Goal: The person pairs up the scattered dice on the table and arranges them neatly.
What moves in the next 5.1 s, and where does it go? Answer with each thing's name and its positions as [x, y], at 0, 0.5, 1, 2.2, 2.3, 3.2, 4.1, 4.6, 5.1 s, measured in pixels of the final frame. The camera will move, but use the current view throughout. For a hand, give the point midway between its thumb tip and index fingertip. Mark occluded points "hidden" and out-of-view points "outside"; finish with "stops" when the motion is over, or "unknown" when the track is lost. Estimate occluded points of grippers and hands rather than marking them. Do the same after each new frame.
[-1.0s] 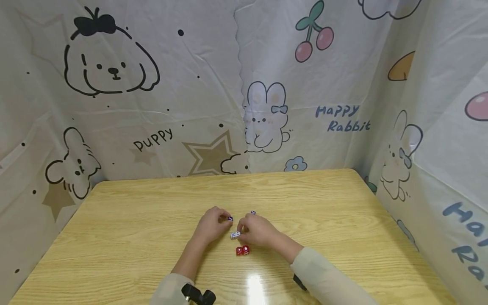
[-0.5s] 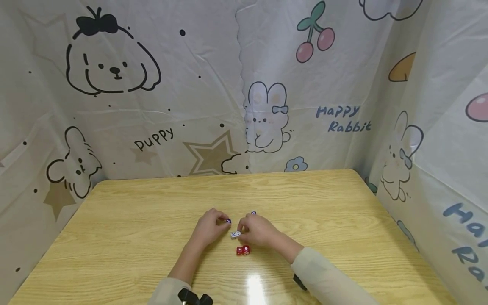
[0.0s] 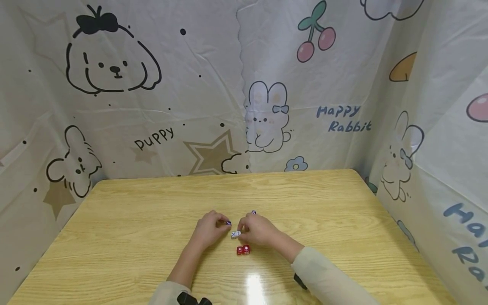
right hand: [239, 233] [239, 233] [239, 233] [247, 226] [248, 225] [258, 214] [254, 213] stops

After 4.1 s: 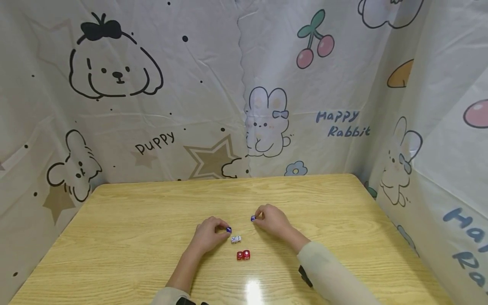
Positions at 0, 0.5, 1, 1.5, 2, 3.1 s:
blue die: [253, 218] [254, 218] [251, 220] [248, 224] [243, 225] hidden
right hand: [254, 217] [254, 218] [252, 219] [249, 222] [244, 224] unknown

